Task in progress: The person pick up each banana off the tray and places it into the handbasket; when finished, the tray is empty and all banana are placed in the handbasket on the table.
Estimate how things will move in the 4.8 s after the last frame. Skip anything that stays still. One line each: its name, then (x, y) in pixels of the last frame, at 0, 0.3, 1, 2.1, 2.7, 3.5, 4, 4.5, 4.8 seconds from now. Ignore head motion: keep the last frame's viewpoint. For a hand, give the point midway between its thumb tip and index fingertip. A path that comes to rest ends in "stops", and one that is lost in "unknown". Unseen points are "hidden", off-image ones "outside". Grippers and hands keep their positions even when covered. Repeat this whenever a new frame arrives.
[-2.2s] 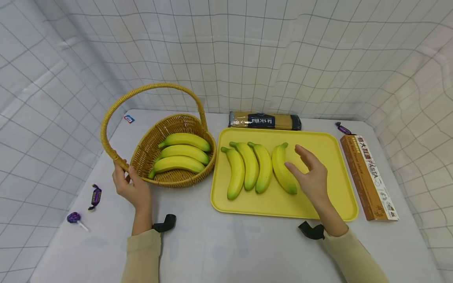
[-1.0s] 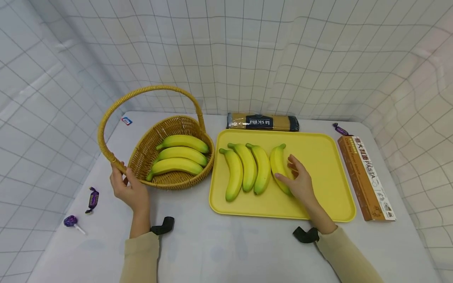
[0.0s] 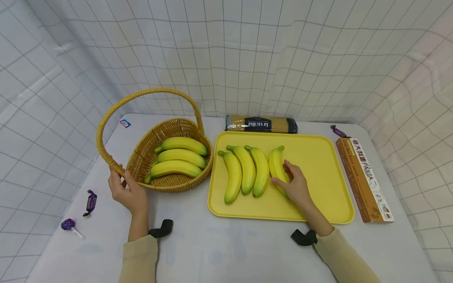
yellow banana: (277, 171) (278, 170) (279, 169) (273, 160) (253, 147) (186, 153) (169, 163) (167, 173) (167, 174)
right hand: (271, 170) (271, 170) (273, 170) (270, 165) (250, 153) (187, 157) (168, 165) (166, 174) (166, 175)

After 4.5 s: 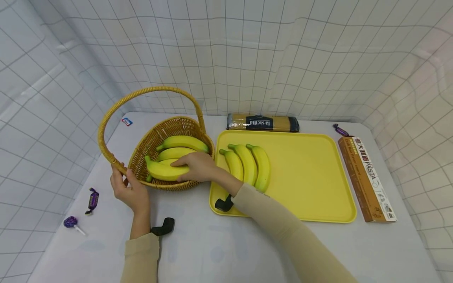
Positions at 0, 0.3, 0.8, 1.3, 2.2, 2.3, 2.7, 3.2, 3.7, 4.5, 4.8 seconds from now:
right hand: (167, 172) (167, 174) (167, 175) (166, 171) (229, 152) (238, 152) (255, 153) (256, 156) (256, 159) (257, 161) (260, 161)

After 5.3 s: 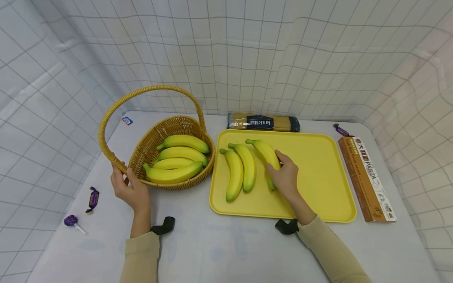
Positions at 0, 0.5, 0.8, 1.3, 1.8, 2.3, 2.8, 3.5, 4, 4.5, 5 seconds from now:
yellow banana: (271, 160) (253, 147) (222, 140) (184, 133) (176, 131) (176, 132) (176, 132) (182, 131) stops
right hand: (264, 157) (247, 146) (220, 141) (184, 133) (174, 130) (173, 130) (172, 129) (181, 135) (214, 140) (243, 150) (244, 155)

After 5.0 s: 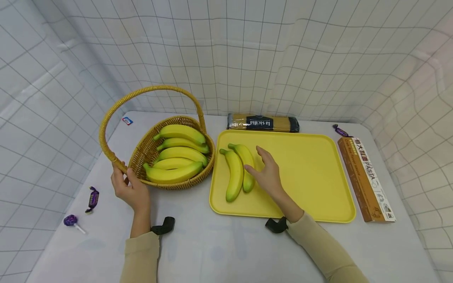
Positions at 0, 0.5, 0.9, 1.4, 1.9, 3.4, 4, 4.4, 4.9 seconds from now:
yellow banana: (248, 164) (248, 164) (248, 164) (249, 164) (249, 164) (254, 159) (249, 149) (223, 138) (185, 133)
right hand: (244, 156) (244, 157) (243, 159) (242, 160) (242, 161) (249, 160) (245, 152) (222, 141) (190, 136)

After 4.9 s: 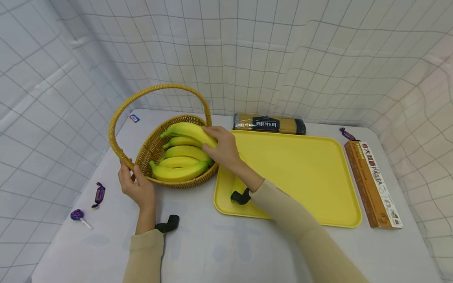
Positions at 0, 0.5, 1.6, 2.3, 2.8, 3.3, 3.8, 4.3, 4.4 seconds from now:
yellow banana: (193, 132) (183, 139) (185, 141) stops
right hand: (197, 135) (183, 139) (183, 142) (183, 139) (203, 141) (226, 151) (235, 160) (233, 164) (233, 165)

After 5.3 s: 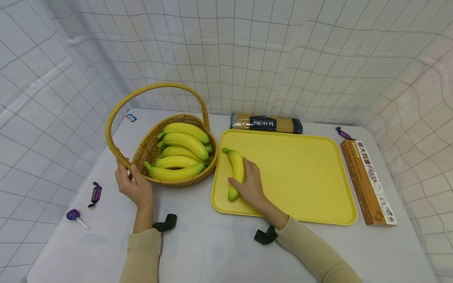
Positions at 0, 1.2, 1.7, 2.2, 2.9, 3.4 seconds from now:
yellow banana: (238, 171) (244, 158) (218, 144) (181, 142) (173, 148) (173, 148)
right hand: (230, 167) (240, 157) (218, 144) (185, 142) (172, 147) (172, 147)

